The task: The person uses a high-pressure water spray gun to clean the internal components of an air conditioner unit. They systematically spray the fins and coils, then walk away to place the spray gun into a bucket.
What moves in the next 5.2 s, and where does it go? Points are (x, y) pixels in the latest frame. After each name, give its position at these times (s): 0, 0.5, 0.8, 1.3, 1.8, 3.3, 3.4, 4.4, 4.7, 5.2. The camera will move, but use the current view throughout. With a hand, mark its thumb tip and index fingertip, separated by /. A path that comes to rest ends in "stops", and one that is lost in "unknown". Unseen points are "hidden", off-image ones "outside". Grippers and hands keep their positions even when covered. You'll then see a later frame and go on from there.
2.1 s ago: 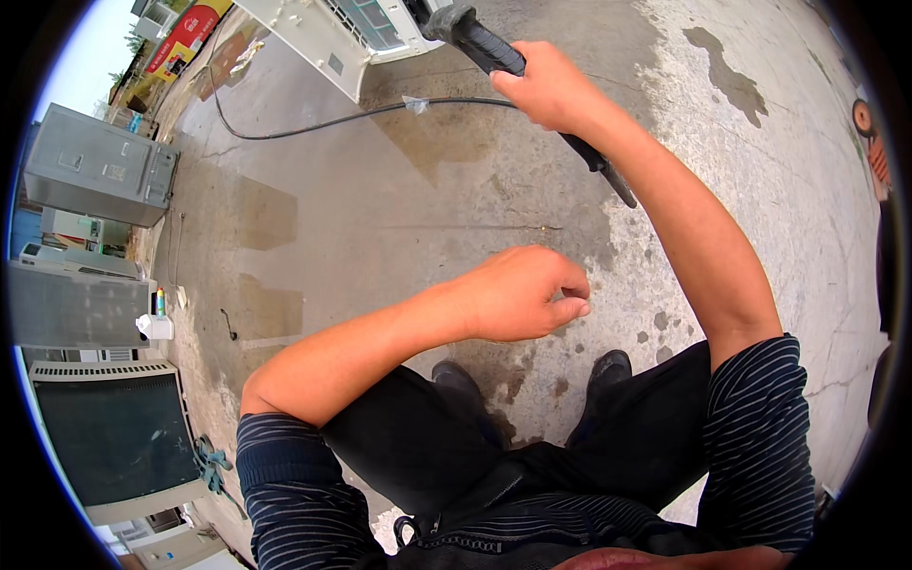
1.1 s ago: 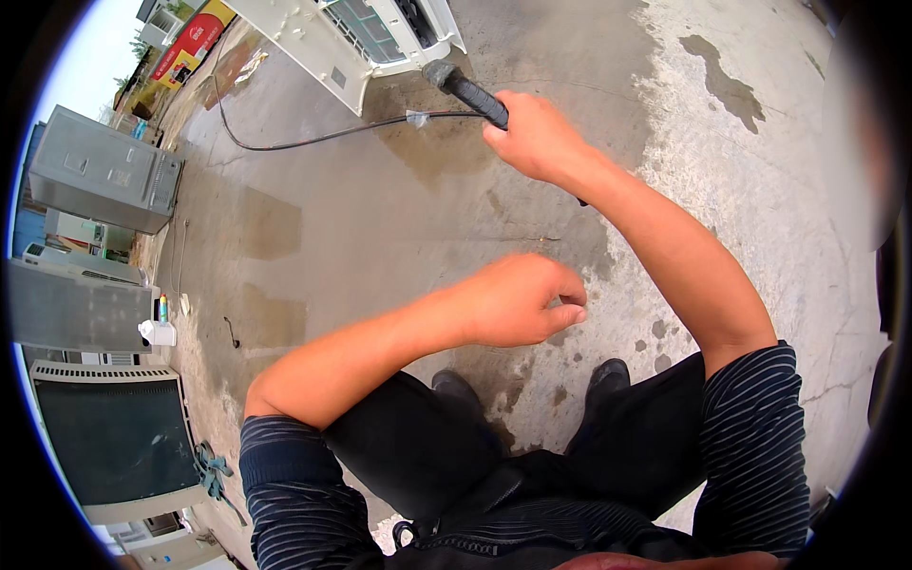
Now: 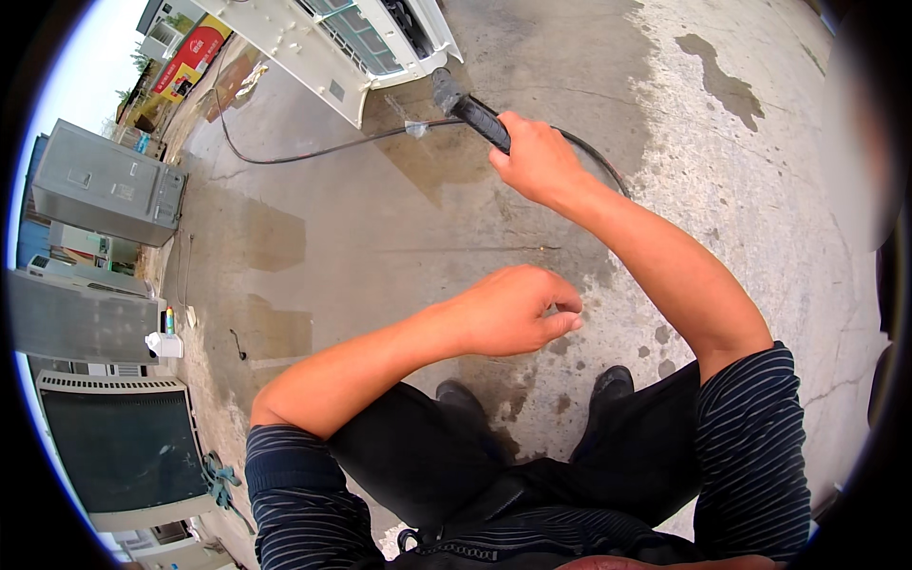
black pressure washer spray gun with yellow trigger: (484, 123) (484, 114) (483, 108) (466, 86) (458, 37) (414, 37) (414, 36) (414, 40) (416, 41) (422, 43)
left hand: (573, 323)/(570, 312) (527, 201)/(531, 204) (518, 190)/(518, 189) (462, 89)/(492, 103) (444, 23)/(481, 34) (386, 33)/(437, 38) (386, 33)/(440, 38) (386, 34)/(440, 39) (390, 34)/(442, 41) (396, 34)/(448, 44)
right hand: (498, 153)/(511, 139) (500, 143)/(509, 133) (497, 142)/(510, 132) (474, 124)/(494, 120) (460, 66)/(475, 53) (411, 82)/(433, 68) (413, 80)/(435, 69) stops

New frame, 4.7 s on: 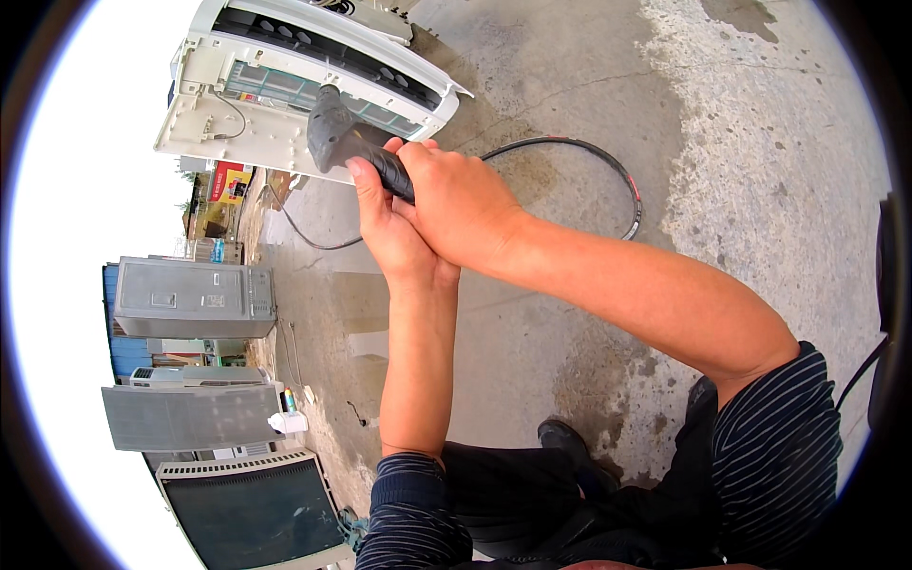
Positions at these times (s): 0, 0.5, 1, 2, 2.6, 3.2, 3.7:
black pressure washer spray gun with yellow trigger: (375, 158) (381, 158) (434, 83) (449, 45) (462, 51) (474, 61) (476, 65)
left hand: (345, 170)/(400, 144) (351, 166)/(406, 145) (420, 128)/(442, 102) (513, 282)/(519, 287) stops
right hand: (393, 197)/(414, 172) (397, 195)/(415, 164) (433, 114)/(446, 116) (447, 78)/(462, 89) (459, 83)/(474, 94) (470, 92)/(484, 106) (474, 93)/(489, 107)

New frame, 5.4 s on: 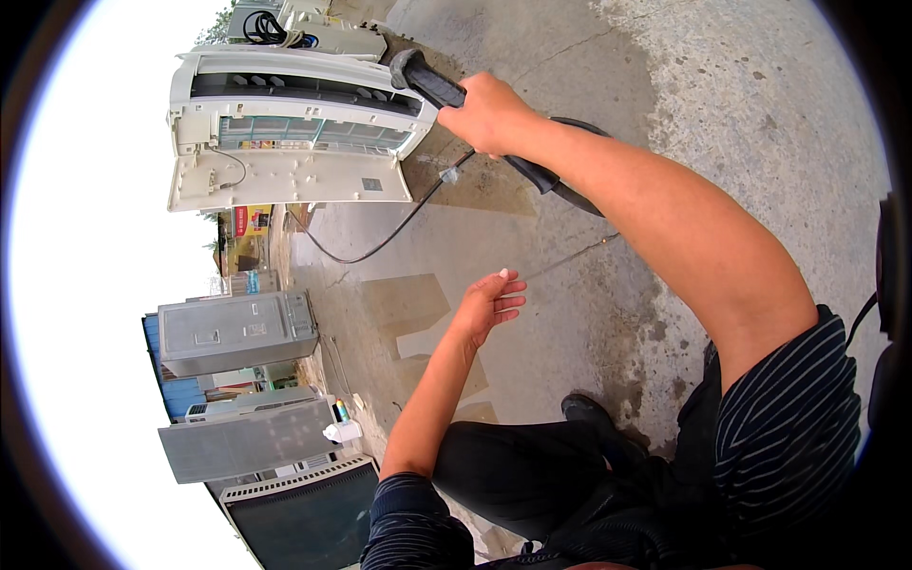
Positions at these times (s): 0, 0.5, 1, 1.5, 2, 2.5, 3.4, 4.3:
black pressure washer spray gun with yellow trigger: (445, 93) (446, 94) (444, 94) (411, 78) (399, 80) (396, 75) (386, 70) (375, 67)
right hand: (447, 117)/(464, 125) (448, 120)/(466, 127) (446, 120)/(464, 127) (409, 106)/(425, 112) (397, 107)/(413, 112) (392, 104)/(412, 114) (384, 98)/(408, 109) (366, 97)/(386, 102)

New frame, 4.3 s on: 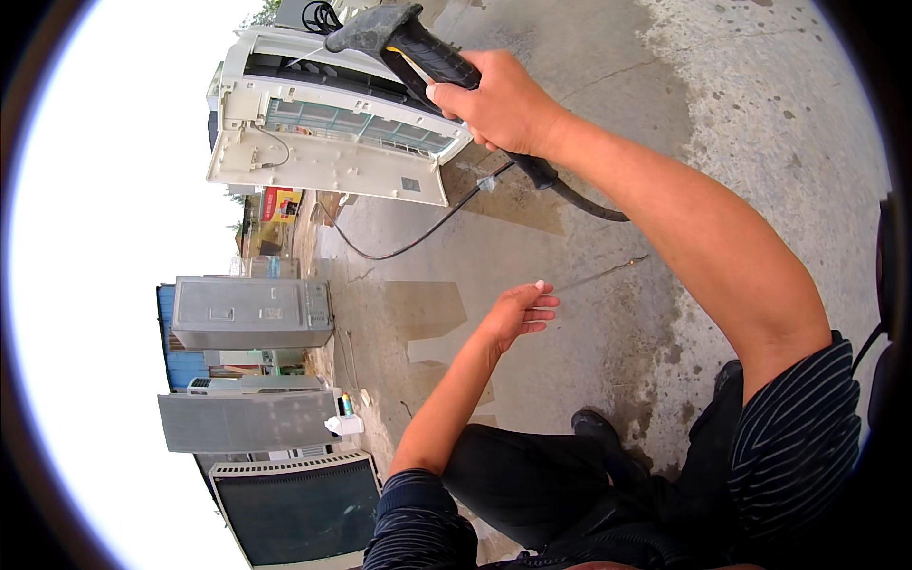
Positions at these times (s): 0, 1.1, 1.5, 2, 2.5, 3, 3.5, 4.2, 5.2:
black pressure washer spray gun with yellow trigger: (446, 68) (456, 63) (465, 64) (461, 72) (464, 77) (503, 116) (477, 104) (467, 104) (580, 43)
right hand: (435, 95)/(451, 103) (438, 86)/(453, 94) (450, 85)/(466, 95) (449, 94)/(467, 107) (448, 96)/(465, 103) (464, 97)/(482, 111) (461, 111)/(480, 119) (459, 118)/(478, 126) (557, 13)/(568, 30)

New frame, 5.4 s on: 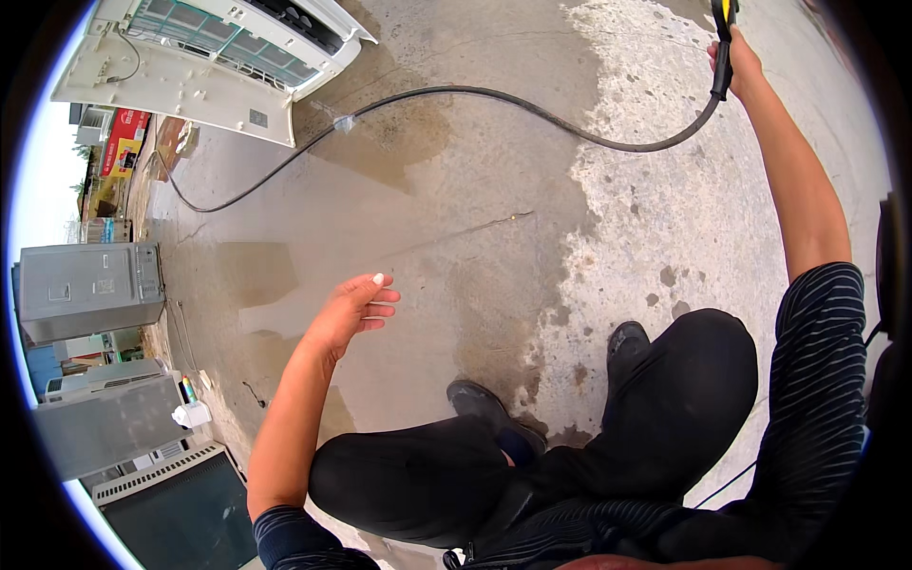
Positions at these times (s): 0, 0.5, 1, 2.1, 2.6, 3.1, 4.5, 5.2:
black pressure washer spray gun with yellow trigger: (724, 28) (753, 167) (753, 167) (753, 167) hidden hidden hidden hidden
left hand: (378, 278)/(388, 285) (391, 426)/(396, 404) (377, 533)/(391, 525) unknown
right hand: (720, 29)/(707, 38) (714, 127)/(709, 129) (728, 437)/(711, 433) unknown

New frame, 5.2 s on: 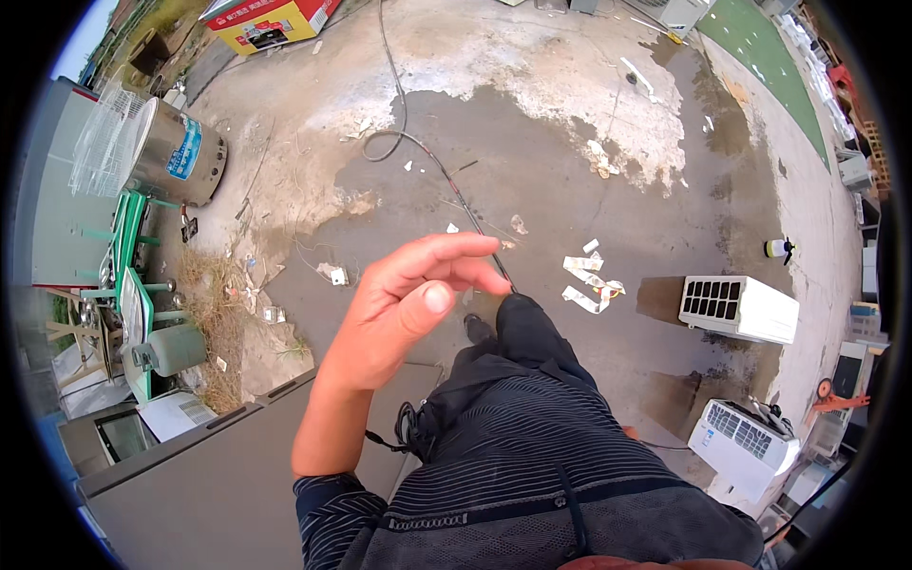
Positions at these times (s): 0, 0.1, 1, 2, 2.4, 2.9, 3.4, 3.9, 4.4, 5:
left hand: (394, 320)/(473, 275) (384, 200)/(383, 178) (274, 187)/(281, 191) (226, 103)/(229, 102) (173, 105)/(176, 105) (171, 91)/(173, 91) (152, 91)/(154, 92) (148, 83)/(150, 84) (153, 80)/(154, 81) (124, 94)/(125, 95)
right hand: (608, 425)/(605, 427) (584, 404)/(581, 406) (420, 77)/(423, 79) (268, 16)/(269, 18) (234, 28)/(235, 29) (204, 30)/(203, 32) (191, 30)/(191, 32) (187, 37)/(187, 37) (178, 28)/(178, 28) (143, 56)/(145, 56)

